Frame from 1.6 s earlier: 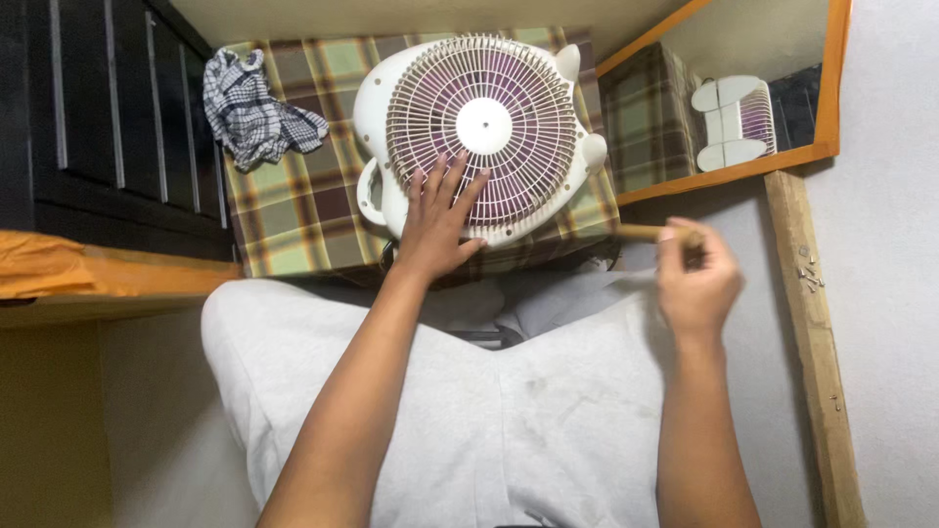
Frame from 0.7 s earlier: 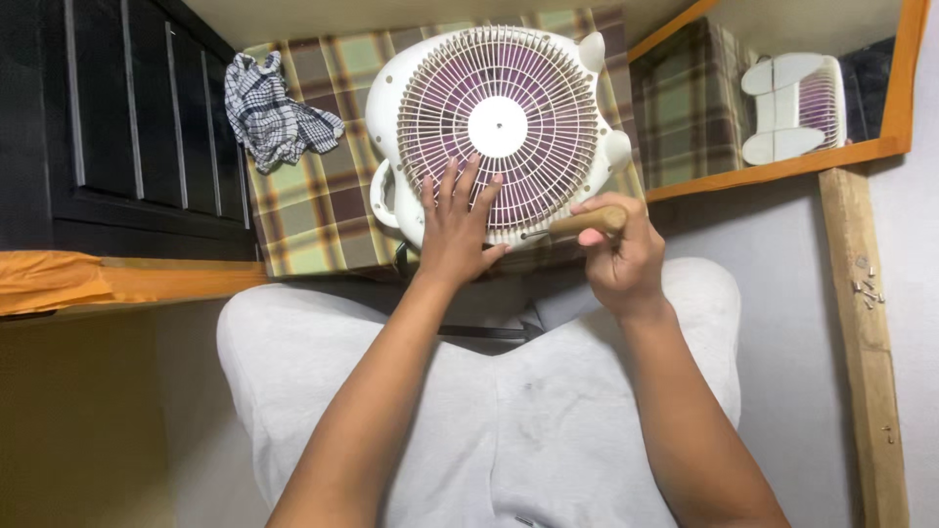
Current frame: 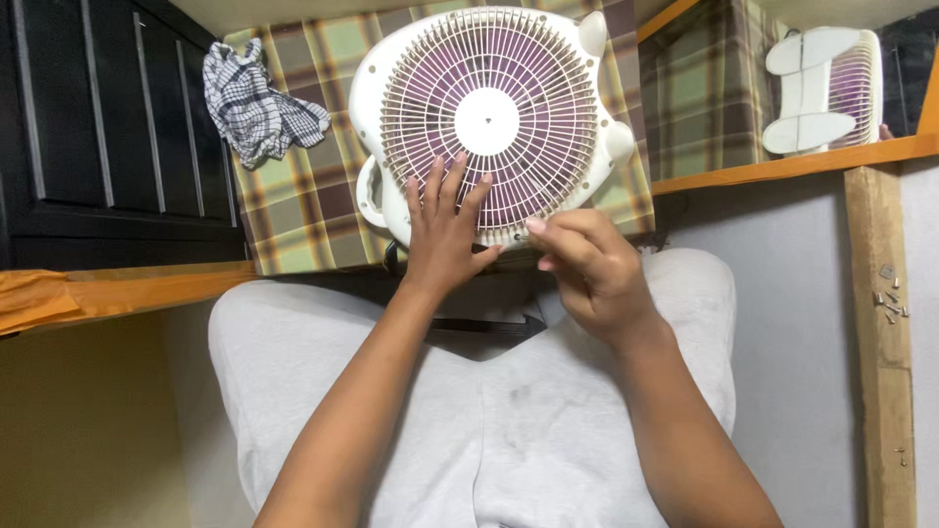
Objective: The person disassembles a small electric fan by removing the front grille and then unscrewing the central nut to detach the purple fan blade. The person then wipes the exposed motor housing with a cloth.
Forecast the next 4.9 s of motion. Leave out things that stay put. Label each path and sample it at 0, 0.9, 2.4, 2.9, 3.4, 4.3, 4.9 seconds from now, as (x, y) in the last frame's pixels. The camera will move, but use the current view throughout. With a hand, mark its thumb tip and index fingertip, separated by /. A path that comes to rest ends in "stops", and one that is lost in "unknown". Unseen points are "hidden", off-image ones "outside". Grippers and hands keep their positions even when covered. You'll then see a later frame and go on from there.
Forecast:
wooden-handled screwdriver: (549, 239) (548, 222) (531, 250) (533, 267) (536, 273) (531, 274) (543, 269)
left hand: (501, 251)/(489, 176) (499, 249)/(489, 176) (495, 254)/(494, 176) (491, 254)/(493, 181) (486, 249)/(493, 188) (485, 239)/(493, 185) (483, 242)/(491, 189)
right hand: (549, 249)/(531, 221) (558, 228)/(572, 212) (544, 261)/(545, 252) (549, 288)/(541, 270) (545, 288)/(553, 267) (550, 309)/(539, 278) (531, 282)/(559, 258)

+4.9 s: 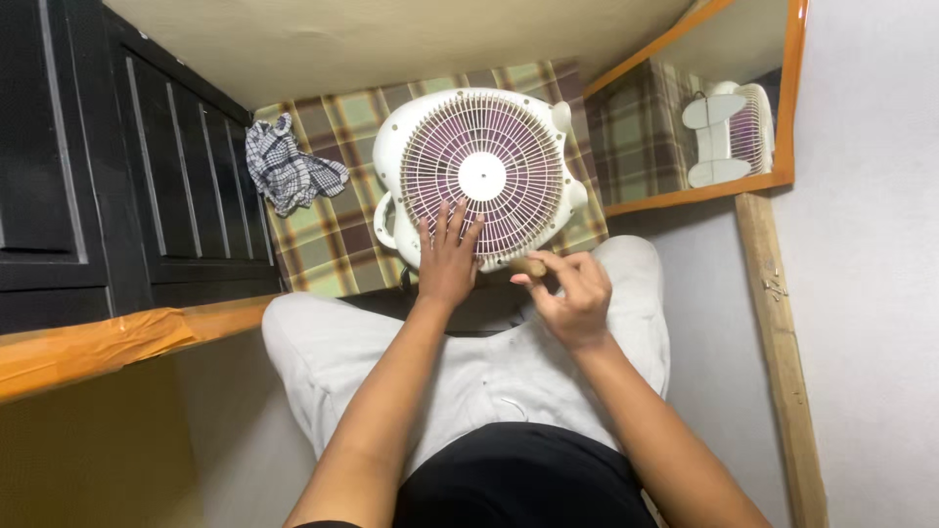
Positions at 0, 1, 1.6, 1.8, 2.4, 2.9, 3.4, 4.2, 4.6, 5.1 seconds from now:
left hand: (477, 260)/(481, 215) (474, 262)/(485, 213) (478, 262)/(483, 211) (479, 263)/(482, 211) (481, 265)/(485, 212) (481, 262)/(486, 215) (481, 272)/(483, 218) (482, 270)/(484, 218) (484, 271)/(485, 217) (503, 297)/(498, 238)
right hand: (519, 278)/(538, 256) (533, 277)/(536, 254) (521, 258)/(546, 257) (523, 254)/(539, 260) (533, 261)/(519, 248) (525, 282)/(525, 259) (530, 275)/(545, 251) (526, 281)/(533, 260) (521, 271)/(542, 248) (536, 295)/(518, 273)

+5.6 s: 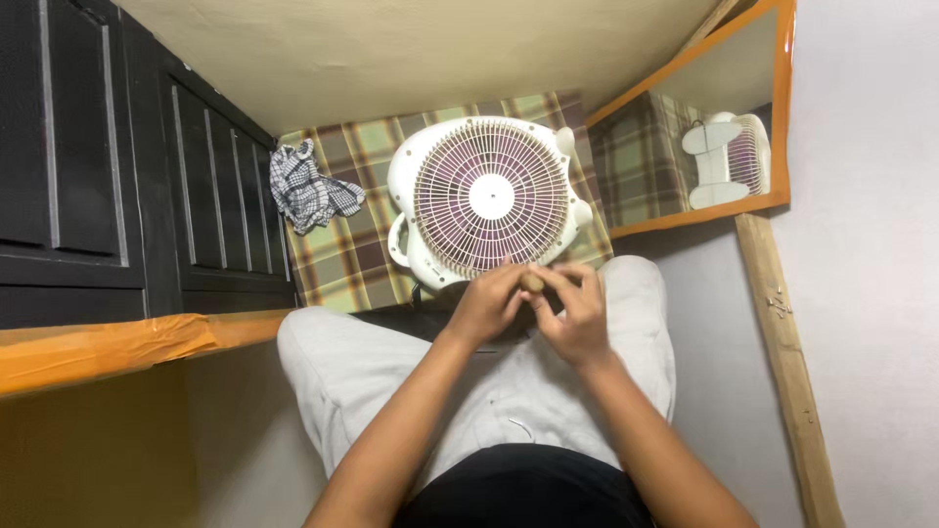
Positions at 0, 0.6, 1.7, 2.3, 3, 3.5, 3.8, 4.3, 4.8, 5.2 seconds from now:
left hand: (523, 289)/(532, 265) (517, 285)/(527, 261) (524, 275)/(525, 255) (522, 289)/(524, 272) (529, 298)/(532, 269) (534, 290)/(530, 272) (535, 290)/(527, 264) (532, 288)/(515, 271) (522, 283)/(528, 253) (524, 282)/(513, 259)
right hand: (532, 293)/(539, 267) (537, 278)/(527, 256) (525, 269)/(534, 251) (541, 291)/(516, 270) (531, 305)/(525, 285) (526, 287)/(542, 271) (535, 290)/(535, 269) (527, 295)/(532, 252) (533, 278)/(523, 255) (522, 288)/(509, 255)

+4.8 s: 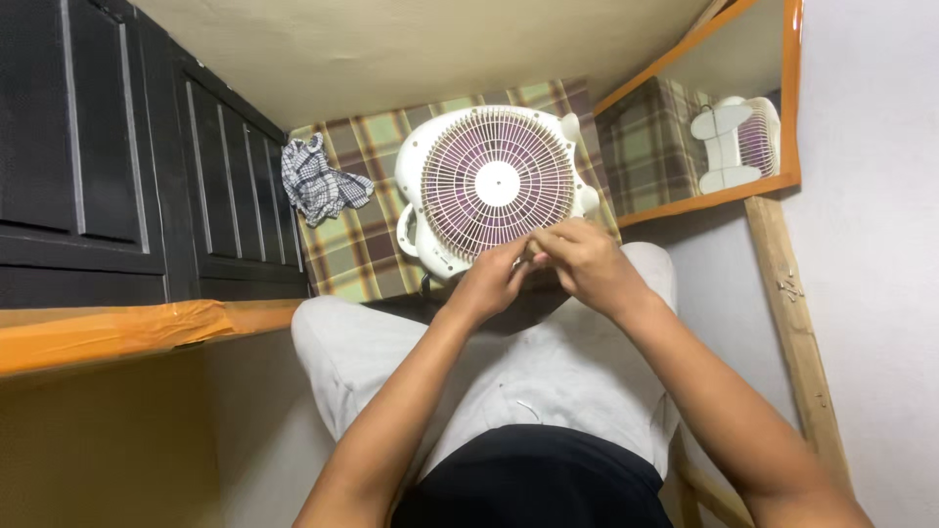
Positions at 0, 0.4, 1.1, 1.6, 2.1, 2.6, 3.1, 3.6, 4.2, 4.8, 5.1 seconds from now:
wooden-handled screwdriver: (533, 252) (527, 259) (531, 250) (535, 252) (541, 232) (543, 240) (539, 250) (530, 277) (528, 250) stops
left hand: (533, 265)/(538, 235) (535, 264)/(523, 241) (530, 265)/(521, 253) (526, 268)/(531, 249) (536, 254)/(526, 240) (542, 263)/(538, 237) (486, 274)/(475, 213) stops
right hand: (543, 258)/(533, 234) (533, 267)/(519, 234) (529, 271)/(520, 220) (540, 255)/(528, 233) (534, 241)/(546, 216) (533, 250)/(554, 197) (533, 274)/(546, 248) (526, 327)/(546, 295) (537, 270)/(525, 249) (530, 263)/(530, 228) (535, 263)/(529, 238)

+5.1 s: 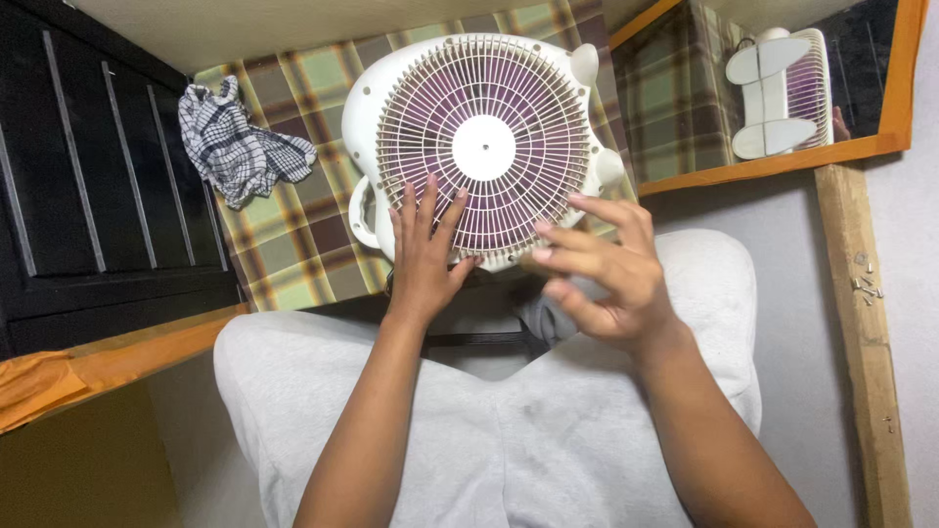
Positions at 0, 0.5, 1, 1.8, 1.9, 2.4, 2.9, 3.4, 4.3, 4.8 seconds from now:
wooden-handled screwdriver: (540, 263) (549, 257) (546, 258) (548, 263) (550, 271) (555, 255) (546, 270) (518, 262) (520, 255) (512, 274)
left hand: (482, 265)/(466, 194) (482, 264)/(467, 193) (481, 265)/(466, 194) (495, 275)/(464, 192) (495, 274)/(463, 191) (491, 279)/(466, 191) (505, 291)/(504, 222) (539, 273)/(514, 239) (541, 265)/(513, 242) (527, 291)/(532, 256)
right hand: (546, 283)/(541, 255) (557, 277)/(547, 266) (551, 270)/(556, 251) (548, 268)/(527, 236) (547, 283)/(537, 263) (525, 253)/(545, 251) (504, 280)/(528, 255) (526, 270)/(520, 209) (507, 274)/(531, 239) (517, 287)/(514, 265)

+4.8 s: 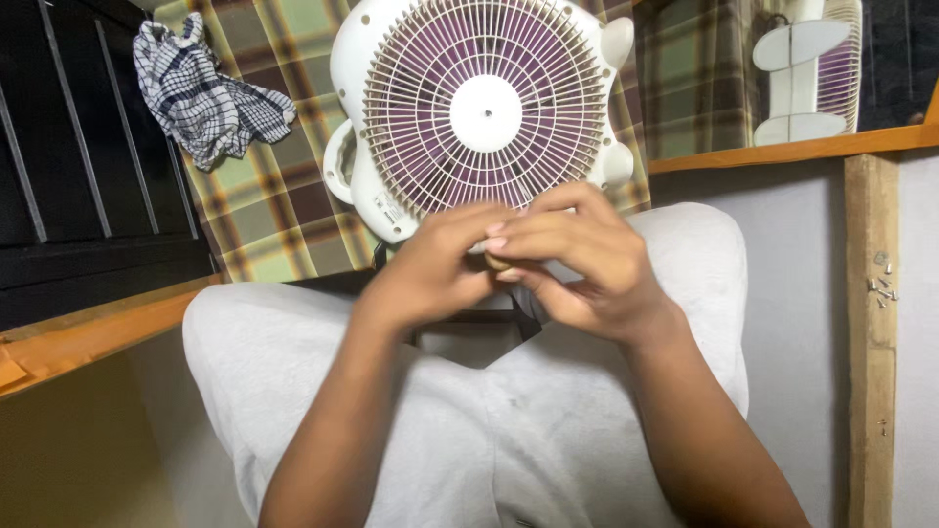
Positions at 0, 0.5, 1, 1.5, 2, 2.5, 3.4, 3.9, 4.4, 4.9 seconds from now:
wooden-handled screwdriver: (499, 255) (509, 241) (537, 234) (530, 235) (528, 235) (533, 235) (533, 233) stops
left hand: (514, 273)/(523, 236) (529, 256)/(513, 223) (533, 259)/(525, 216) (521, 251)/(522, 205) (518, 258)/(529, 212) (532, 270)/(538, 220) (542, 248)/(530, 212) (534, 245)/(521, 209) stops
right hand: (503, 270)/(501, 247) (509, 256)/(507, 229) (505, 253)/(522, 197) (516, 278)/(530, 207) (528, 248)/(531, 178) (531, 251)/(545, 155) (523, 240)/(561, 184) (522, 235)/(557, 173) (522, 242)/(562, 166) (517, 239)/(566, 156)

